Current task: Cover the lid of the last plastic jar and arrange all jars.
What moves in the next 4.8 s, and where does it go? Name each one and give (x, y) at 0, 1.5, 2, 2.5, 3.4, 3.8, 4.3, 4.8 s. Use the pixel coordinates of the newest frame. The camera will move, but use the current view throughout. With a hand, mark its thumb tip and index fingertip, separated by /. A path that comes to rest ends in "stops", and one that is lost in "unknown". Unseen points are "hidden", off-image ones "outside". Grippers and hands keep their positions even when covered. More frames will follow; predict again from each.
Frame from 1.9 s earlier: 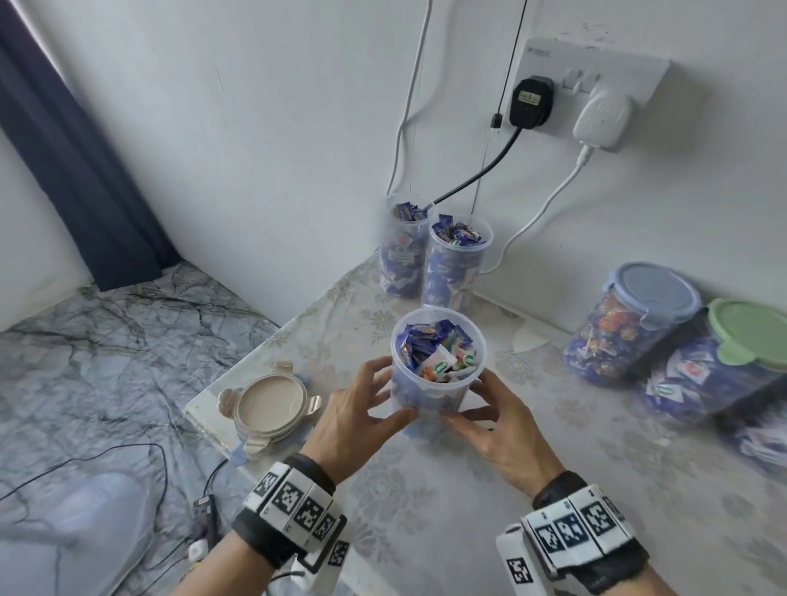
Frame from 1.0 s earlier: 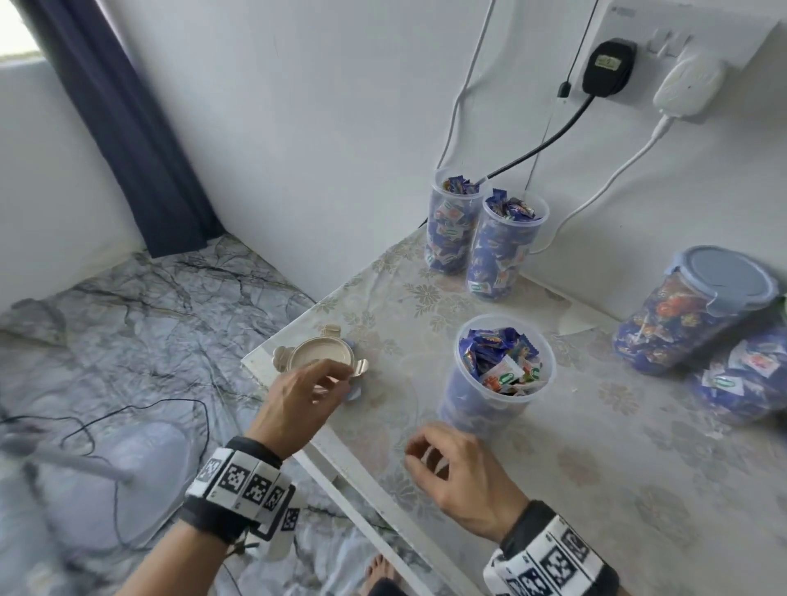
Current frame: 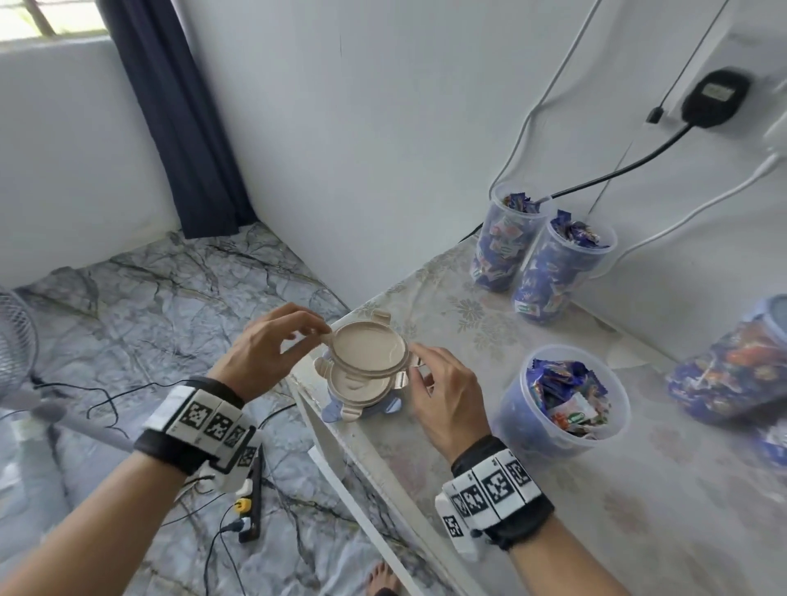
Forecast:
clear plastic jar of candies: (559, 406) (559, 406) (555, 430) (530, 424) (558, 435) (559, 427) (558, 425) (589, 424)
beige clip lid: (368, 348) (586, 391) (584, 390) (568, 388) (599, 389) (597, 384) (586, 384) (595, 382)
left hand: (327, 334)/(329, 333) (526, 361)/(526, 355) (534, 455)/(538, 363) (532, 457)/(524, 369) (546, 452)/(539, 369) (555, 450)/(551, 358) (552, 448)/(549, 355) (552, 439)/(545, 359)
right hand: (415, 366)/(410, 345) (645, 404)/(636, 401) (572, 455)/(563, 328) (565, 457)/(548, 346) (585, 401)/(613, 380) (600, 457)/(561, 328) (583, 448)/(555, 341) (619, 431)/(632, 340)

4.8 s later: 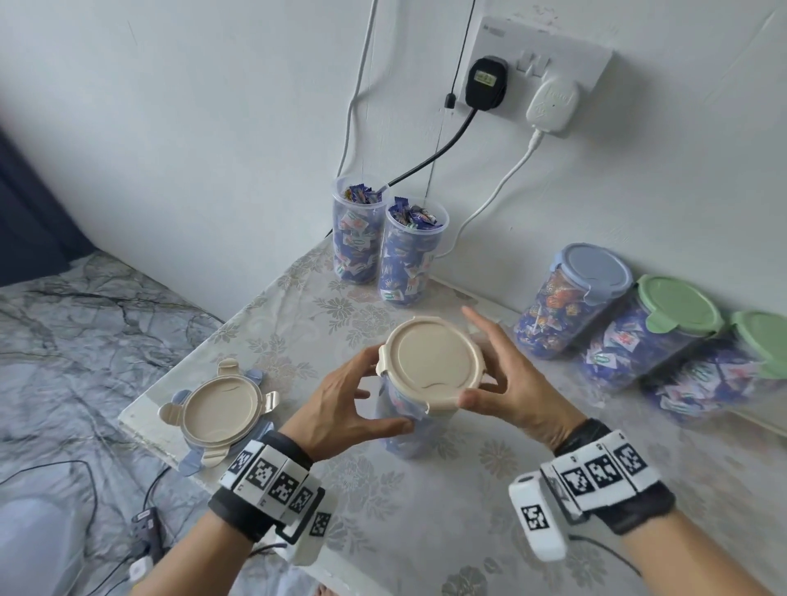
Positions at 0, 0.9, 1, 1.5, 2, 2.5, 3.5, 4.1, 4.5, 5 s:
clear plastic jar of candies: (418, 406) (625, 452) (698, 467) outside outside outside outside hidden hidden hidden
clear plastic jar of candies: (409, 251) (409, 251) (409, 251) (409, 251) (409, 251) (409, 251) (409, 251) (410, 250) (419, 278) (432, 361)
beige clip lid: (432, 359) (613, 403) (681, 411) outside outside outside hidden hidden hidden hidden
left hand: (411, 422)/(397, 346) (580, 480)/(556, 406) (643, 485)/(613, 415) outside/(779, 426) outside/(769, 391) outside/(742, 395) (433, 299)/(422, 291) (406, 258)/(387, 248) (404, 296)/(407, 277) (399, 392)/(406, 350)
right hand: (452, 401)/(462, 310) (590, 486)/(604, 425) (655, 497)/(666, 436) outside outside outside (486, 324)/(489, 318) (407, 274)/(429, 246) (415, 309)/(434, 274) (420, 411)/(444, 355)

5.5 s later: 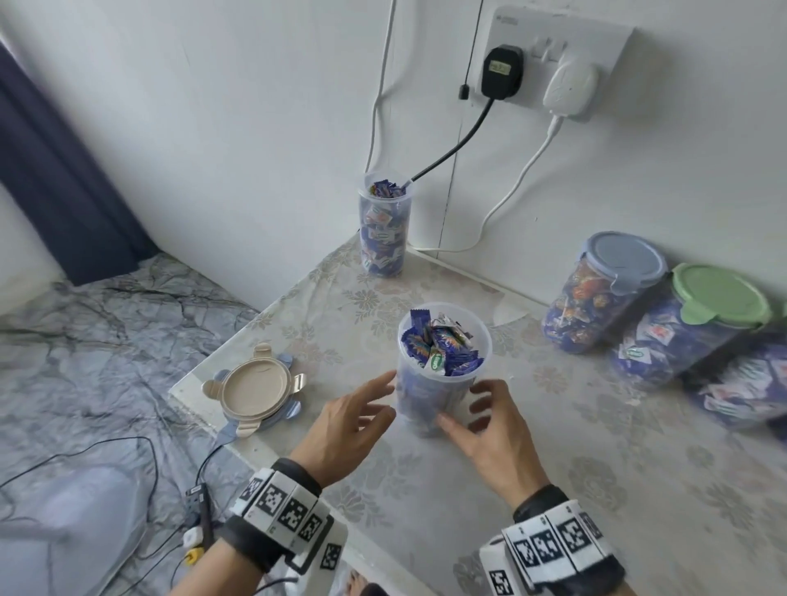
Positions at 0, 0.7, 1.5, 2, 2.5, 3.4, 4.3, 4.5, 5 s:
clear plastic jar of candies: (437, 371) (429, 372) (429, 372) (429, 372) (429, 372) (429, 372) (420, 382) (417, 383) (431, 391)
beige clip lid: (256, 388) (257, 387) (249, 353) (351, 267) (452, 321) (445, 336) (432, 338) (430, 338) (437, 334)
left hand: (389, 409)/(396, 372) (218, 372)/(214, 368) (199, 339)/(199, 344) (271, 266)/(282, 265) (392, 326)/(398, 309) (402, 378)/(401, 324) (434, 407)/(415, 338) (445, 414)/(412, 325) (432, 408)/(411, 333)
right hand: (438, 418)/(468, 395) (295, 375)/(306, 377) (292, 340)/(301, 354) (426, 269)/(421, 277) (510, 320)/(506, 309) (467, 346)/(469, 298) (440, 395)/(415, 305) (428, 395)/(417, 303) (412, 378)/(440, 304)

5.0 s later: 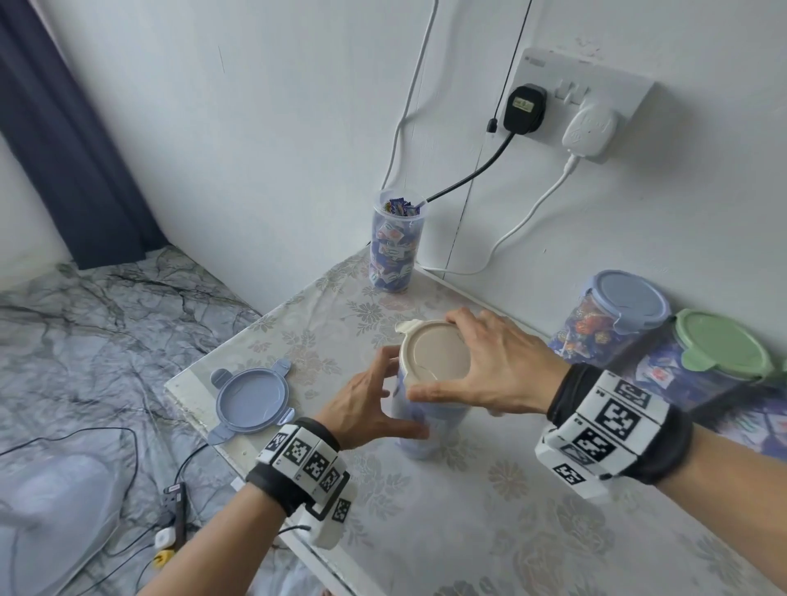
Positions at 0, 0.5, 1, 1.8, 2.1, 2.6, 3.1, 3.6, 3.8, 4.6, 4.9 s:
clear plastic jar of candies: (428, 412) (425, 400) (422, 403) (442, 384) (503, 329) (529, 301) stops
clear plastic jar of candies: (396, 242) (396, 242) (396, 242) (396, 242) (396, 242) (396, 242) (396, 242) (396, 242) (396, 242) (392, 243) (384, 274)
beige clip lid: (440, 355) (441, 352) (436, 354) (450, 337) (523, 282) (551, 261) stops
left hand: (426, 428)/(412, 351) (429, 421)/(412, 337) (424, 419)/(411, 340) (429, 413)/(414, 352) (481, 348)/(478, 306) (506, 314)/(511, 284) (506, 314)/(507, 283) (421, 299)/(426, 295) (381, 265)/(380, 258) (388, 259)/(372, 235) (380, 299)/(361, 273)
right hand: (411, 396)/(444, 325) (466, 412)/(410, 308) (456, 404)/(407, 319) (450, 414)/(463, 363) (502, 351)/(520, 321) (516, 315)/(552, 299) (515, 315)/(556, 300) (483, 336)/(484, 342) (440, 292)/(443, 288) (392, 268)/(409, 244) (382, 307)/(397, 279)

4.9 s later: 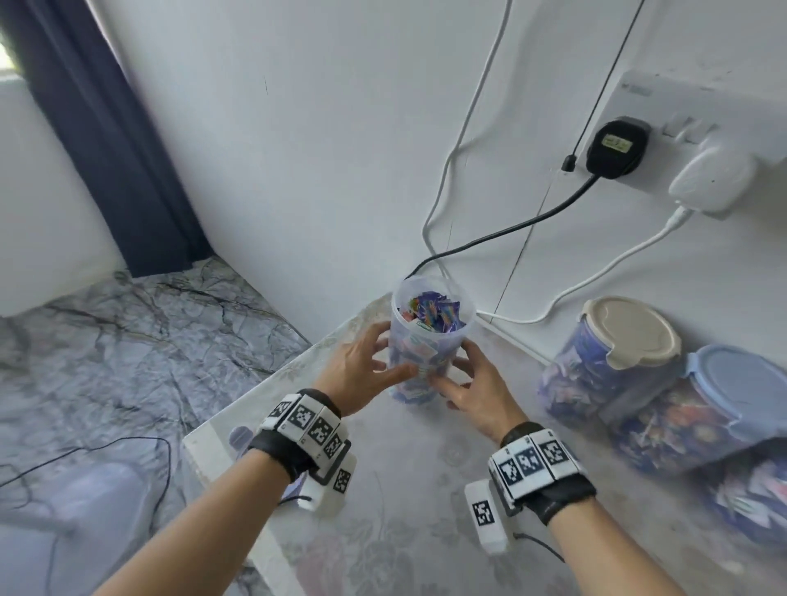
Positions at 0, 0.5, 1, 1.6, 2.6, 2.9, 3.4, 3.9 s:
clear plastic jar of candies: (427, 342) (404, 474) (385, 518) (385, 518) (385, 518) (385, 518) (385, 518) (393, 500)
blue clip lid: (250, 445) (250, 445) (250, 445) (269, 470) (322, 391) (395, 415) (409, 449) (404, 461)
left hand: (420, 367)/(399, 327) (388, 501)/(373, 431) (325, 511)/(326, 486) (237, 437)/(236, 425) (224, 399)/(241, 377) (321, 419)/(321, 397) (347, 448)/(352, 427) (392, 522)/(377, 412)
right hand: (422, 375)/(440, 338) (411, 514)/(431, 444) (405, 567)/(423, 579) (305, 492)/(311, 470) (421, 392)/(400, 395) (479, 407)/(468, 408) (478, 447)/(471, 448) (412, 545)/(396, 385)

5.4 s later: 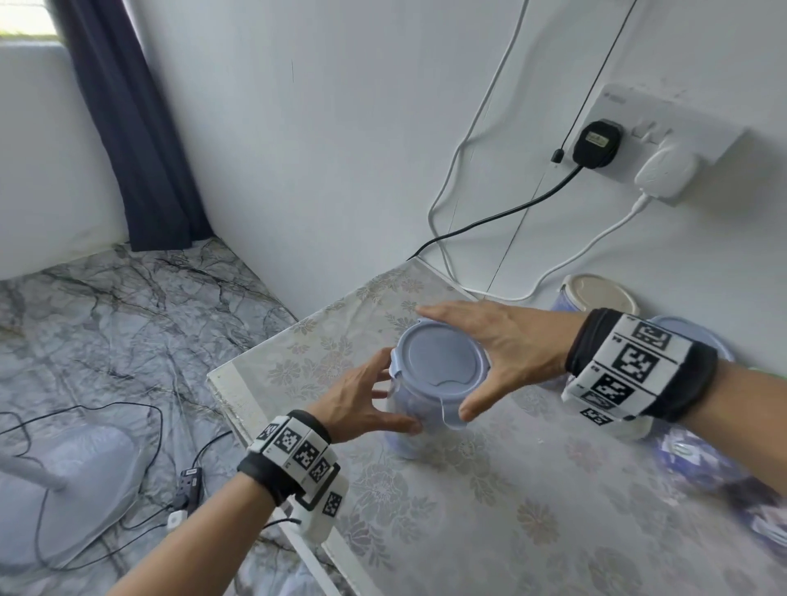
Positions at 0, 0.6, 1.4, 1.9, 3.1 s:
clear plastic jar of candies: (422, 403) (421, 407) (491, 420) outside outside
blue clip lid: (439, 359) (437, 362) (498, 374) outside outside
left hand: (420, 419)/(412, 343) (422, 421)/(416, 348) (464, 450)/(464, 391) outside/(747, 529) outside
right hand: (458, 413)/(418, 307) (445, 416)/(414, 321) (489, 455)/(502, 402) outside outside

